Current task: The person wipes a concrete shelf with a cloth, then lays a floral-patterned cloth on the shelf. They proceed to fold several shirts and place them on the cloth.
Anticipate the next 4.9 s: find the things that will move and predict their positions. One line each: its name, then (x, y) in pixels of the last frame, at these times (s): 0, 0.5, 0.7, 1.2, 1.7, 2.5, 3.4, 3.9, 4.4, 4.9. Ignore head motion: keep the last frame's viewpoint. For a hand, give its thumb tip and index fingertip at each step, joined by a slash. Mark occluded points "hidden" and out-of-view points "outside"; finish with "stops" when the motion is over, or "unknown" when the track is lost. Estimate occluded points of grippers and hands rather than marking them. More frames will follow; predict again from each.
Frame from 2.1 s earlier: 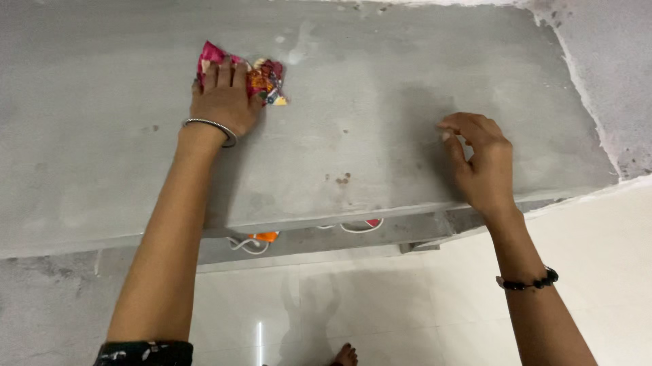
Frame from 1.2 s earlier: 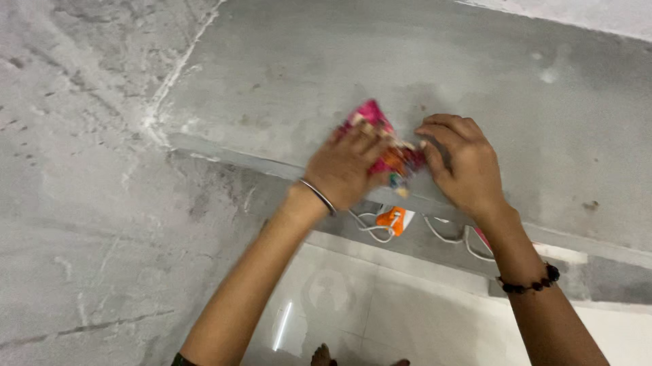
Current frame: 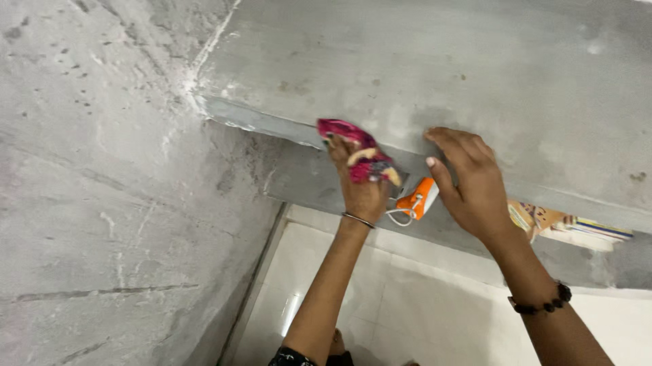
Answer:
small pink floral rag: (360, 150) (632, 160) outside outside outside (621, 306) hidden hidden hidden hidden
left hand: (384, 169)/(372, 148) (611, 220)/(626, 180) outside outside outside outside/(577, 286) unknown
right hand: (429, 161)/(429, 135) outside/(646, 169) outside outside outside (639, 300)/(649, 276) unknown

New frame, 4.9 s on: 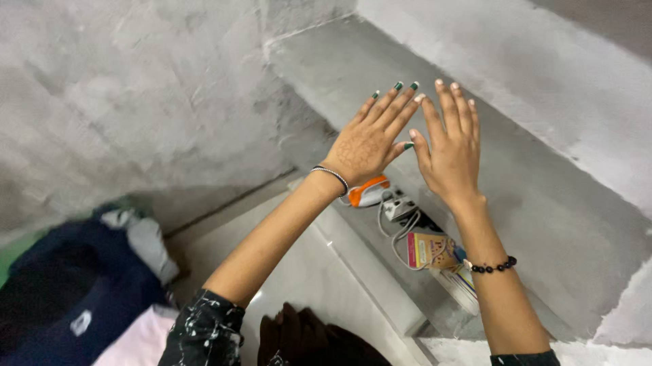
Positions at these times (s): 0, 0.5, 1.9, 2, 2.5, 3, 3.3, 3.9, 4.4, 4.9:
large pink and brown floral cloth: hidden outside outside outside (243, 296) (246, 241) (222, 228) (228, 203) (255, 217) (269, 220)
left hand: (406, 148)/(417, 98) (260, 247)/(245, 218) outside/(159, 361) (186, 353)/(168, 342) (242, 298)/(220, 272) (240, 235)/(242, 237) (234, 223)/(229, 208) (223, 176)/(221, 180) (274, 220)/(280, 179) (289, 178)/(295, 174)
right hand: (411, 132)/(422, 97) (258, 245)/(251, 220) (232, 336)/(227, 337) (232, 319)/(227, 320) (264, 263)/(262, 258) (278, 221)/(283, 217) (292, 211)/(289, 205) (338, 224)/(339, 221) (305, 217)/(305, 205) (329, 246)/(341, 244)

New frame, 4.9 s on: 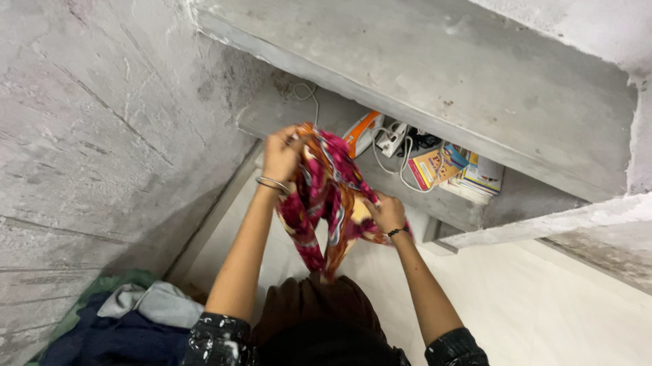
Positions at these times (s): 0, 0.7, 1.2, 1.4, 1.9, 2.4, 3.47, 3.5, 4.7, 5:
large pink and brown floral cloth: (328, 198) (335, 166) (353, 168) (372, 163) (466, 109) (512, 74) (533, 79) (535, 78) (527, 86) (538, 76)
left hand: (307, 139)/(311, 132) (249, 103)/(249, 105) (264, 123)/(263, 114) (279, 123)/(274, 120) (398, 29)/(398, 17) outside outside outside (609, 75)/(617, 51) (605, 75)/(615, 50)
right hand: (362, 200)/(371, 194) (445, 184)/(447, 174) (499, 177)/(507, 182) (523, 184)/(517, 186) (615, 164)/outside outside outside outside outside (617, 64)/(640, 48)

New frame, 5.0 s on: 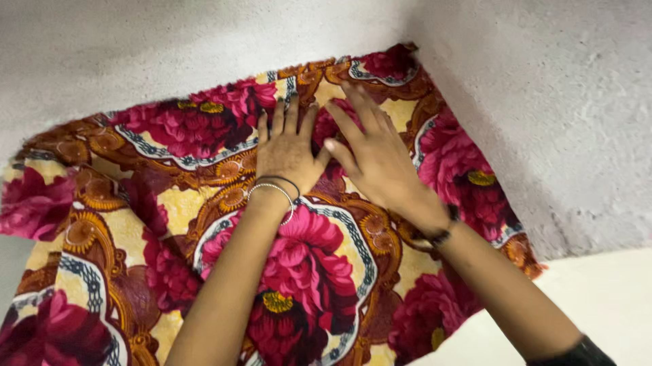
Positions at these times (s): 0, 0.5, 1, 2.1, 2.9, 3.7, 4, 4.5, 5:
large pink and brown floral cloth: (260, 229) (230, 270) (204, 304) (125, 324) outside outside outside outside outside
left hand: (333, 144)/(312, 102) (312, 179)/(301, 140) outside outside outside outside outside outside outside
right hand: (332, 145)/(336, 104) (403, 172)/(404, 145) (139, 216)/(132, 215) (93, 178)/(115, 173) outside outside outside outside outside

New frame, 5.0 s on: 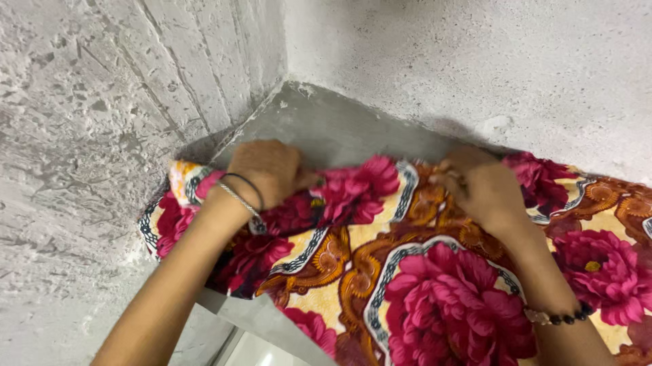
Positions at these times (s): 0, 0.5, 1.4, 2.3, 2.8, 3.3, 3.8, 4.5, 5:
large pink and brown floral cloth: (509, 285) (517, 288) (536, 302) (555, 288) (560, 288) (560, 286) (552, 285) (523, 302) outside
left hand: (318, 175)/(294, 170) (299, 137)/(281, 113) (327, 105)/(310, 73) (335, 75)/(326, 74) (345, 78)/(322, 61) (343, 69)/(339, 64) (351, 118)/(343, 72) (286, 264)/(265, 213) (270, 278)/(248, 224)
right hand: (439, 182)/(450, 182) (425, 232)/(429, 222) (514, 156)/(517, 143) (477, 167)/(491, 153) (477, 170)/(484, 158) (477, 170)/(482, 159) (454, 188)/(463, 153) (447, 186)/(452, 154) outside/(337, 316)

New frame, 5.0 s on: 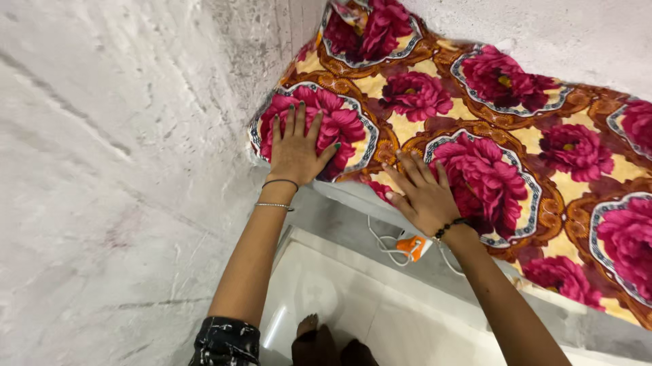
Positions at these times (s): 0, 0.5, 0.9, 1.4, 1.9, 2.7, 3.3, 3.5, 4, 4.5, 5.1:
large pink and brown floral cloth: (520, 168) (557, 182) (558, 182) (565, 171) (549, 161) (548, 165) (545, 157) (539, 150) (516, 133) (515, 118) (507, 130)
left hand: (335, 147)/(317, 110) (324, 141)/(308, 106) (371, 141)/(362, 107) (397, 97)/(394, 79) (509, 23)/(509, 8) (493, 37)/(484, 31) (506, 60)/(503, 46) (513, 59)/(514, 46) (386, 1)/outside outside (381, 15)/outside
right hand: (389, 197)/(386, 165) (412, 197)/(418, 166) (437, 192)/(444, 163) (581, 219)/(599, 200) (620, 134)/(640, 120) (589, 69)/(597, 73) (529, 69)/(541, 58) (512, 73)/(525, 51) (482, 49)/(491, 49) (382, 29)/(382, 20) (371, 60)/(376, 20)

